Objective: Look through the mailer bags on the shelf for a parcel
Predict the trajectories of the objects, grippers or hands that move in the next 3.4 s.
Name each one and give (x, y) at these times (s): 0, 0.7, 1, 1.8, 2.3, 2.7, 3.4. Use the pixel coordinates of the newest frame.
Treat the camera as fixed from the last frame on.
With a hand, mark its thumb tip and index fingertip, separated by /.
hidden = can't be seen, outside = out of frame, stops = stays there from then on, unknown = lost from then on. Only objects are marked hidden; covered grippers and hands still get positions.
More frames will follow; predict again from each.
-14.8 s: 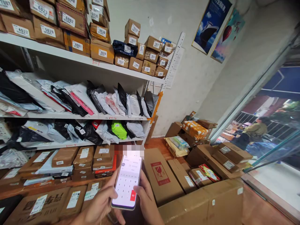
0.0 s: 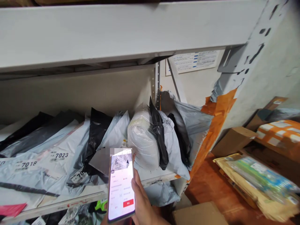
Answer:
smartphone: (121, 186) (128, 188) (137, 186) (162, 185) (172, 186) (163, 172) (163, 171)
bulky white plastic-wrapped parcel: (142, 139) (142, 139) (142, 139) (142, 139) (142, 139) (138, 126) (128, 138)
right hand: (133, 178)/(129, 163) (131, 213)/(131, 171) (140, 211)/(141, 170) (167, 207)/(165, 168) (192, 193)/(167, 176) (175, 171)/(156, 162) (191, 193)/(155, 167)

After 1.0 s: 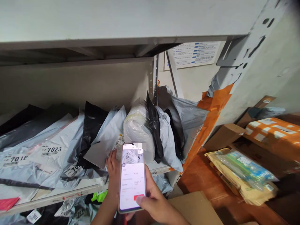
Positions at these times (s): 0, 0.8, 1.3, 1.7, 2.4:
smartphone: (132, 178) (156, 177) (166, 177) (158, 165) (158, 164)
bulky white plastic-wrapped parcel: (138, 130) (138, 130) (138, 130) (134, 121) (124, 133)
left hand: (128, 164)/(126, 152) (126, 165)/(127, 157) (134, 148)/(125, 133) (138, 130)/(135, 131) (146, 135)/(150, 138)
right hand: (135, 201)/(137, 163) (161, 196)/(160, 161) (184, 184)/(161, 168) (169, 164)/(151, 156) (183, 183)/(150, 160)

